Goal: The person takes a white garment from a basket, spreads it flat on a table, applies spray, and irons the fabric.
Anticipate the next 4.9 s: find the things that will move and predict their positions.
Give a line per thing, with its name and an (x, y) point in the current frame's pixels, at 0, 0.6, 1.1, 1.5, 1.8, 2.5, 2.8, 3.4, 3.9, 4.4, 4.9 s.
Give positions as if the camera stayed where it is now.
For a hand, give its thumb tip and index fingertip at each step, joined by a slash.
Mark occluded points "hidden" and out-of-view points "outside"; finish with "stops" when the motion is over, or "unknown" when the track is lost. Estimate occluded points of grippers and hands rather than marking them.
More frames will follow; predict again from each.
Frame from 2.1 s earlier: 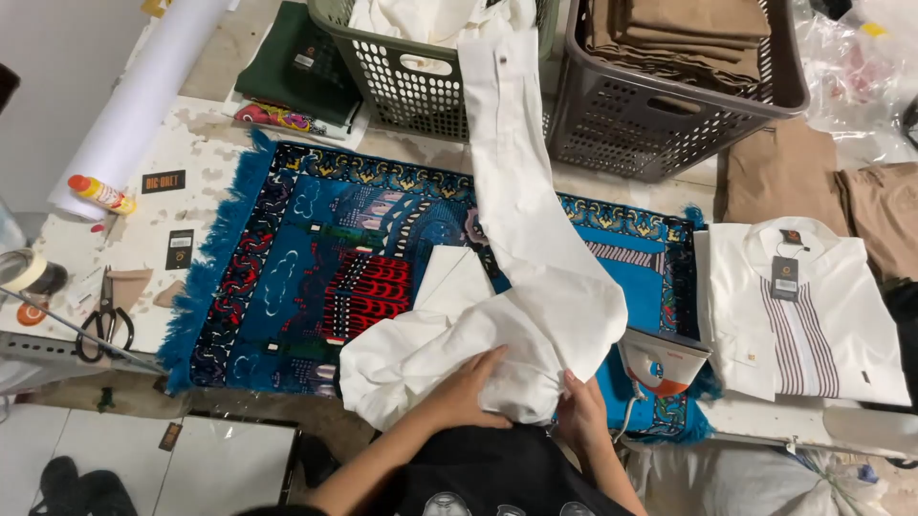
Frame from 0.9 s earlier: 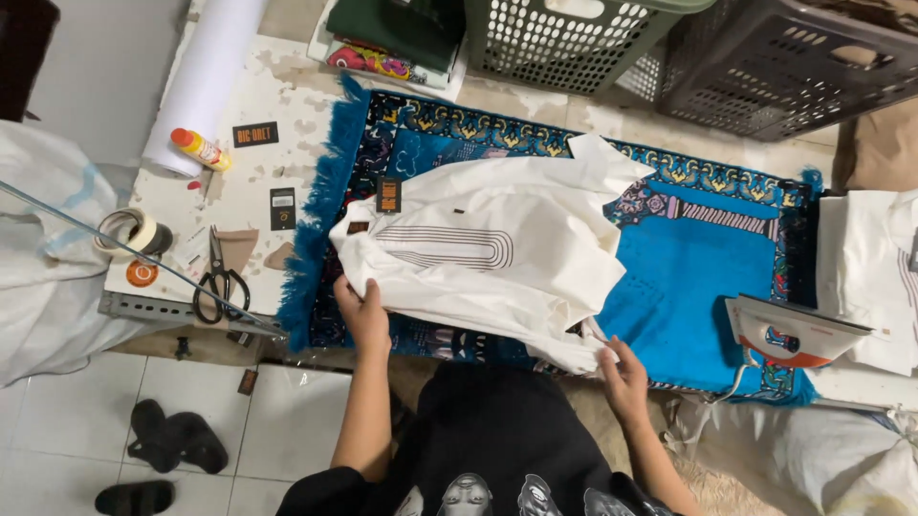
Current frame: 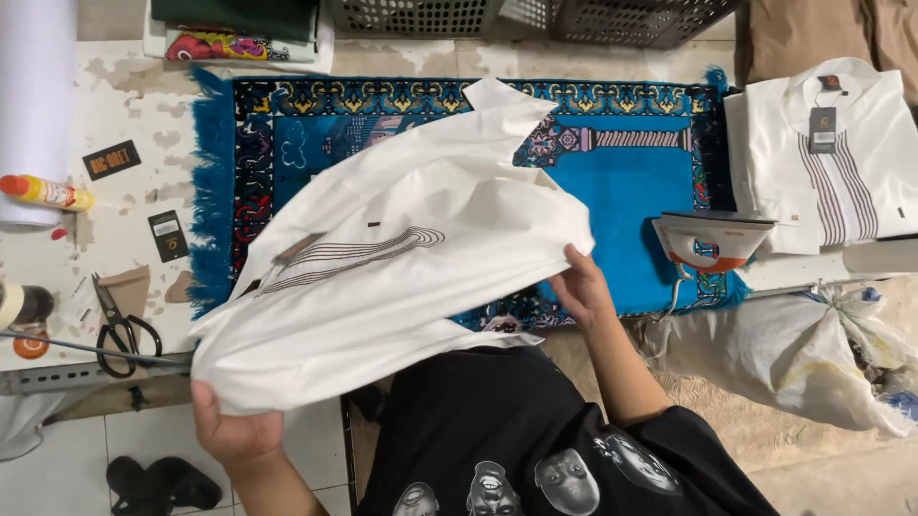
white long-sleeved shirt: (402, 265) (464, 279) (453, 285) (444, 175) (436, 158) (454, 161) (468, 211) (452, 205) (456, 102) (467, 203) (458, 235)
left hand: (200, 384)/(222, 331) (339, 410)/(359, 411) (348, 466)/(356, 469) (183, 173)/(201, 129) (367, 252)/(321, 254) (219, 144)/(196, 127) (306, 204)/(297, 199) (239, 186)/(279, 163) (254, 151)/(249, 152) (344, 295)/(339, 297) (349, 358)/(320, 358)
right hand: (566, 250)/(552, 228) (595, 361)/(609, 370) (622, 359)/(621, 363) (725, 144)/(697, 120) (553, 240)/(584, 213) (651, 172)/(669, 156) (598, 260)/(587, 261) (606, 222)/(590, 214) (658, 191)/(648, 169) (588, 311)/(581, 320) (569, 327)/(591, 354)

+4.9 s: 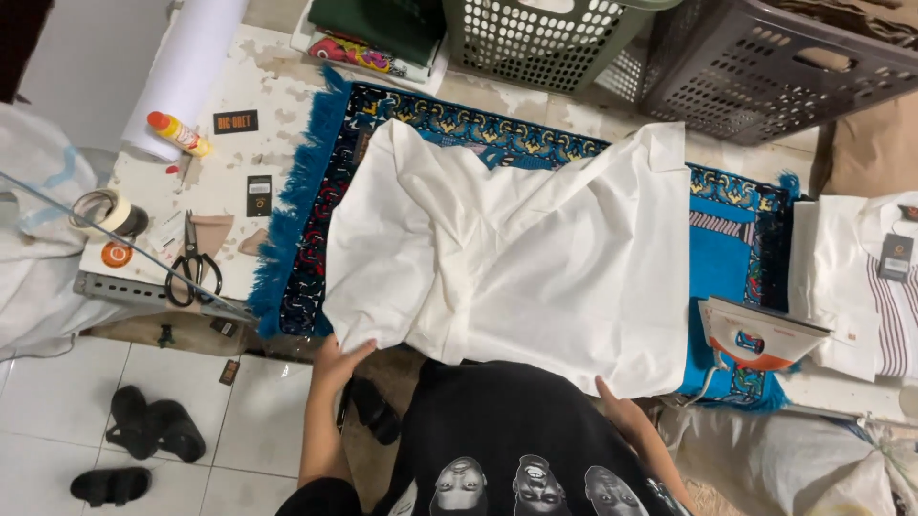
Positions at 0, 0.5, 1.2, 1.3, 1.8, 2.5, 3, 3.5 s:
white long-sleeved shirt: (509, 258) (509, 244) (488, 211) (495, 213) (528, 227) (548, 252) (503, 244) (484, 232)
left hand: (382, 340)/(353, 334) (379, 340)/(371, 329) (394, 356)/(375, 317) (416, 371)/(407, 323) (487, 380)/(469, 337) (424, 322)/(424, 306) (283, 289)/(272, 269) (322, 333)/(312, 341)
right hand: (593, 376)/(608, 412) (455, 308)/(470, 312) (519, 262)/(532, 238) (528, 310)/(554, 281) (564, 370)/(595, 331) (582, 379)/(600, 338) (583, 380)/(602, 338) (604, 310)/(624, 325)

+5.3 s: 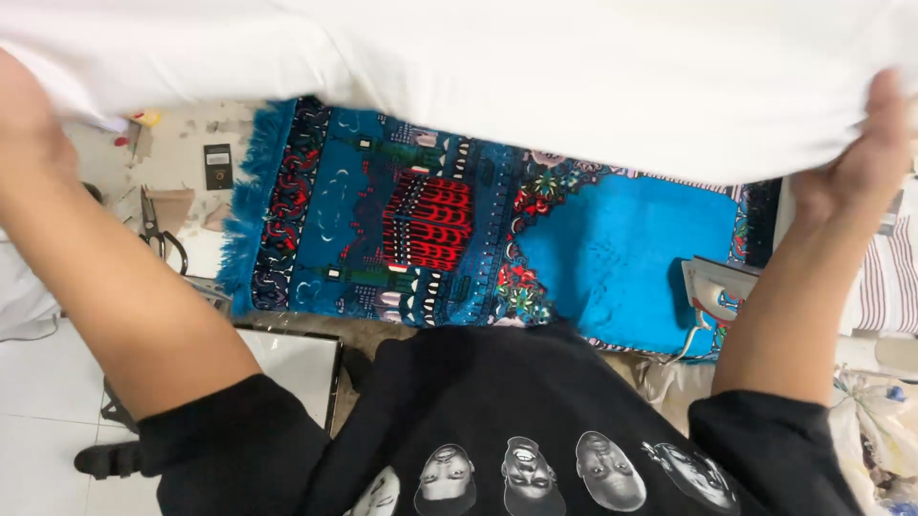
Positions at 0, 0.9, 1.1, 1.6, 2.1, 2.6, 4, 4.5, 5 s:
white long-sleeved shirt: (473, 64) (480, 193) (489, 191) (475, 204) (508, 188) (555, 171) (502, 156) (553, 145) (540, 173)
orange and white iron: (717, 294) (717, 294) (717, 294) (717, 294) (717, 294) (752, 302) (869, 356) stops
right hand: (853, 101)/(826, 97) (650, 329)/(664, 340) (662, 328)/(663, 341) (662, 359)/(660, 366) (671, 357)/(682, 364) (742, 330)/(756, 333) (715, 389)/(713, 390) (682, 361)/(682, 366) (716, 355)/(725, 360)

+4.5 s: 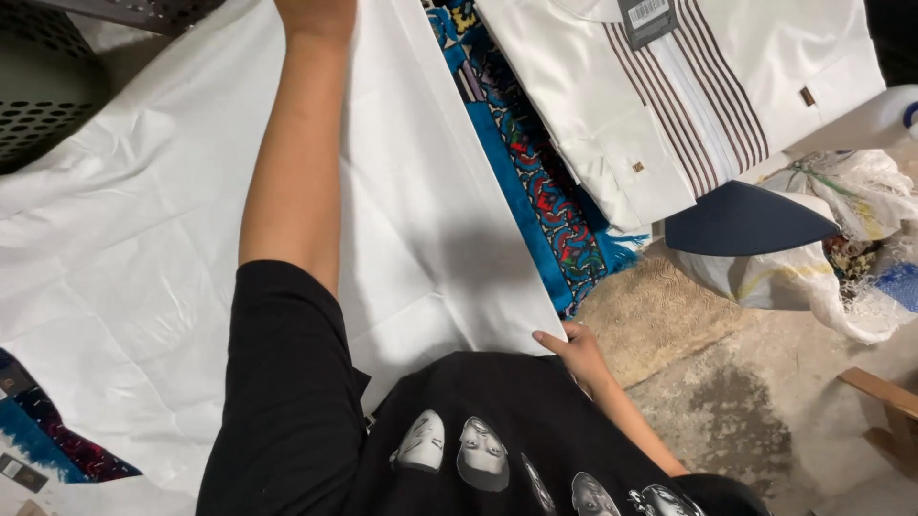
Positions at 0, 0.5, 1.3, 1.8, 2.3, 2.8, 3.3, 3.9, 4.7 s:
white long-sleeved shirt: (215, 244) (265, 240) (303, 263) (298, 268) (314, 279) (321, 256) (290, 258) stops
right hand: (531, 334)/(537, 333) (578, 280)/(592, 276) (520, 280)/(539, 256) (495, 276)/(515, 231) (504, 269)/(526, 226) (508, 269)/(526, 227) (405, 313)/(385, 277) (501, 202)/(508, 160) (474, 164)/(479, 123)

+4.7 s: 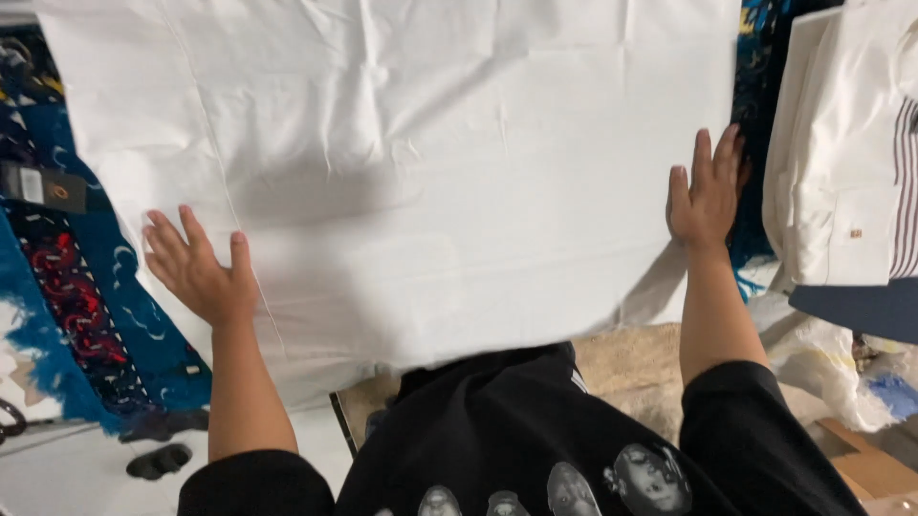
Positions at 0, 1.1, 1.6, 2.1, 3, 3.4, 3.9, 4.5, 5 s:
white spray bottle: hidden outside outside (790, 312) (364, 402) (399, 410) (492, 448) (564, 468) (580, 422)
right hand: (679, 168)/(704, 131) (858, 345)/(862, 339) outside unknown

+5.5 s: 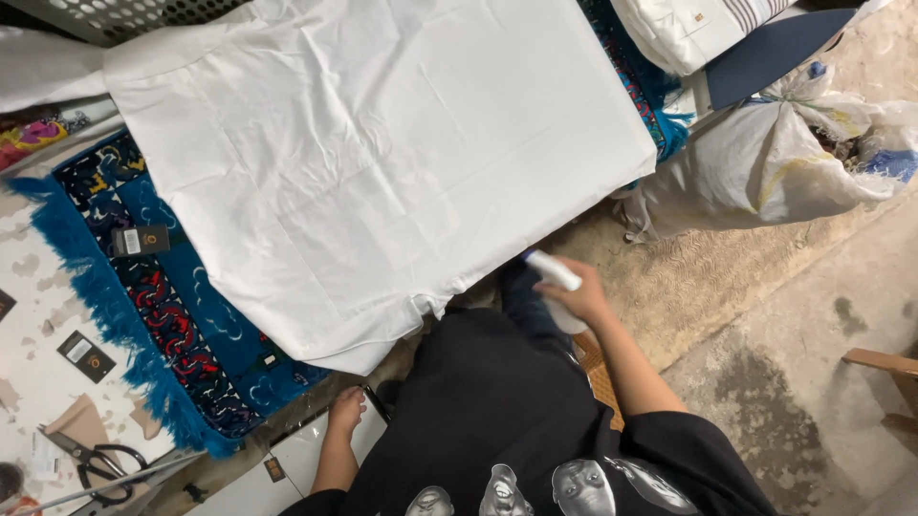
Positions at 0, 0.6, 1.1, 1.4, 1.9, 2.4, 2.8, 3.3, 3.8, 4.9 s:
orange and white iron: (767, 60) (767, 60) (767, 60) (767, 60) (756, 68) (727, 93) (582, 180) (441, 153) (509, 204) (469, 165)
white spray bottle: (556, 287) (691, 275) (914, 0) outside (838, 3) stops
left hand: (361, 384)/(362, 383) (376, 354)/(386, 360) (389, 347)/(396, 348) unknown
right hand: (545, 286)/(552, 268) (708, 245)/(718, 260) outside outside (764, 93)/(787, 61) (746, 111)/(761, 104) (596, 178)/(604, 168) (439, 153)/(453, 146) (517, 208)/(526, 197) (475, 179)/(491, 176)

